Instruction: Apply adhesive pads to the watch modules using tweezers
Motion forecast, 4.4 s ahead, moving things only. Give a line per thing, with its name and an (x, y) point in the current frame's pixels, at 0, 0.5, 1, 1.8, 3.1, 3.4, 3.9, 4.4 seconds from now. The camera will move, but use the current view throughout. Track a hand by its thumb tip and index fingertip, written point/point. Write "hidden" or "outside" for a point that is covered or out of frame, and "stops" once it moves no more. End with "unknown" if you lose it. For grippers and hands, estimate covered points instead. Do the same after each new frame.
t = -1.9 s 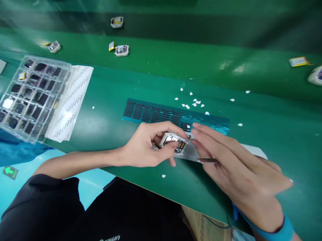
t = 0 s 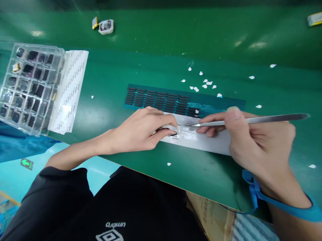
metal tweezers: (249, 120) (235, 115) (233, 115) (265, 123) (246, 134) (274, 116) (271, 107) (265, 104)
white watch module with battery: (169, 129) (166, 131) (167, 131) (184, 131) (181, 133) (190, 131) (188, 122) (187, 123)
left hand: (175, 131)/(173, 132) (172, 132)/(173, 132) (174, 130)/(174, 130) (185, 142)/(200, 127) (185, 134)/(195, 127) (190, 133)/(200, 127) (180, 119)/(189, 119) (178, 118)/(190, 118)
right hand: (224, 109)/(209, 136) (211, 107)/(198, 132) (209, 108)/(198, 131) (236, 117)/(218, 129) (209, 126)/(198, 129) (243, 115)/(226, 111) (228, 107)/(212, 114) (228, 104)/(212, 114)

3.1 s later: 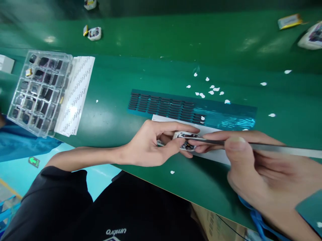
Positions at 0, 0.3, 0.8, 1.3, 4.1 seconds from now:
metal tweezers: (257, 147) (289, 128) (286, 118) (278, 114) hidden
white watch module with battery: (185, 141) (204, 145) (203, 134) (199, 133) hidden
left hand: (189, 143)/(200, 136) (195, 142)/(206, 135) (185, 126)/(194, 126) (182, 125)/(195, 125) (201, 119)/(167, 120)
right hand: (216, 136)/(204, 138) (254, 126)/(234, 120) (237, 116)/(219, 122) (237, 113)/(219, 122) unknown

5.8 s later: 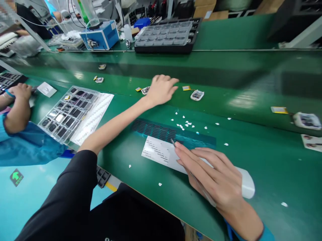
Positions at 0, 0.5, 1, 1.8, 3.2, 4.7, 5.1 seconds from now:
metal tweezers: (196, 177) (217, 188) (199, 172) (187, 176) (186, 177) (211, 169) (199, 147)
white watch module with battery: (197, 96) (186, 114) (166, 145) (165, 149) (164, 150) (158, 149) (156, 146)
right hand: (183, 157)/(176, 149) (195, 156)/(184, 147) (180, 152)/(183, 148) (175, 157)/(173, 154) (188, 161)/(173, 150) (218, 166)/(196, 165) (186, 141)/(185, 159)

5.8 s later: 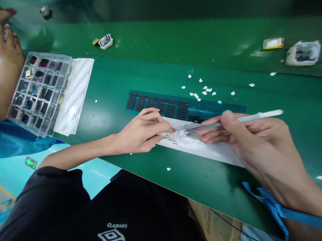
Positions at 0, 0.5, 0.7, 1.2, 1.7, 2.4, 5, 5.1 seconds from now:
metal tweezers: (235, 120) (271, 132) (274, 132) (271, 129) (268, 126) hidden (228, 177) (223, 175)
white watch module with battery: (166, 133) (195, 143) (199, 142) (195, 142) (193, 140) (185, 128) (163, 105) (158, 104)
left hand: (163, 132)/(173, 133) (196, 142)/(209, 130) (195, 146)/(209, 130) (193, 147)/(205, 129) (193, 146)/(204, 128) (182, 125)/(194, 118) (182, 108)/(167, 106) (185, 107)/(159, 108)
right hand: (213, 113)/(202, 133) (253, 122)/(231, 134) (247, 121)/(228, 134) (239, 119)/(222, 133) (239, 120)/(217, 129) unknown

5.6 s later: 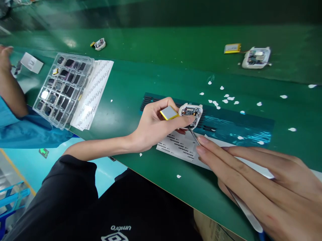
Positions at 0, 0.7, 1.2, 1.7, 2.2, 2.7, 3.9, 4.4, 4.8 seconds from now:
metal tweezers: (226, 184) (238, 180) (241, 174) (288, 219) (274, 182) (255, 183) (280, 176) (270, 184) (240, 186)
white watch module with battery: (191, 115) (196, 111) (163, 44) stops
white watch module with battery: (256, 58) (256, 58) (256, 58) (252, 95) (248, 145) (223, 144) (208, 147) (206, 147) (204, 143)
left hand: (212, 119)/(174, 119) (198, 111)/(192, 101) (198, 44)/(200, 34) unknown
right hand: (220, 168)/(202, 149) (222, 160)/(222, 145) (222, 151)/(224, 141) (241, 163)/(237, 138) (226, 142)/(251, 130) (219, 147)/(229, 134) (227, 143)/(222, 137) (241, 153)/(253, 127) (223, 158)/(227, 136)

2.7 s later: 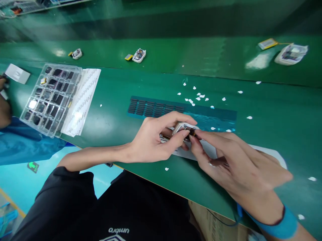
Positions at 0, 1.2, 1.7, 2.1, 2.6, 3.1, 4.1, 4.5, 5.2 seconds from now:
metal tweezers: (217, 162) (233, 153) (229, 161) (209, 166) (194, 166) (222, 167) (213, 133) (248, 132) (244, 135)
white watch module with battery: (185, 132) (179, 137) (180, 137) (178, 135) (175, 137) (174, 146) (161, 143) (173, 143) (186, 147)
left hand: (188, 133)/(196, 128) (184, 136)/(195, 138) (184, 141)/(194, 136) (180, 138)/(181, 131) (184, 137)/(182, 140) (185, 150)/(181, 147) (167, 142)/(171, 143) (173, 145)/(184, 141) (188, 156)/(200, 140)
right hand: (194, 137)/(195, 125) (199, 134)/(192, 128) (211, 141)/(209, 117) (198, 147)/(194, 126) (187, 148)/(186, 125) (198, 146)/(187, 145) (192, 130)/(190, 146) (219, 127)/(211, 134) (216, 128)/(207, 137)

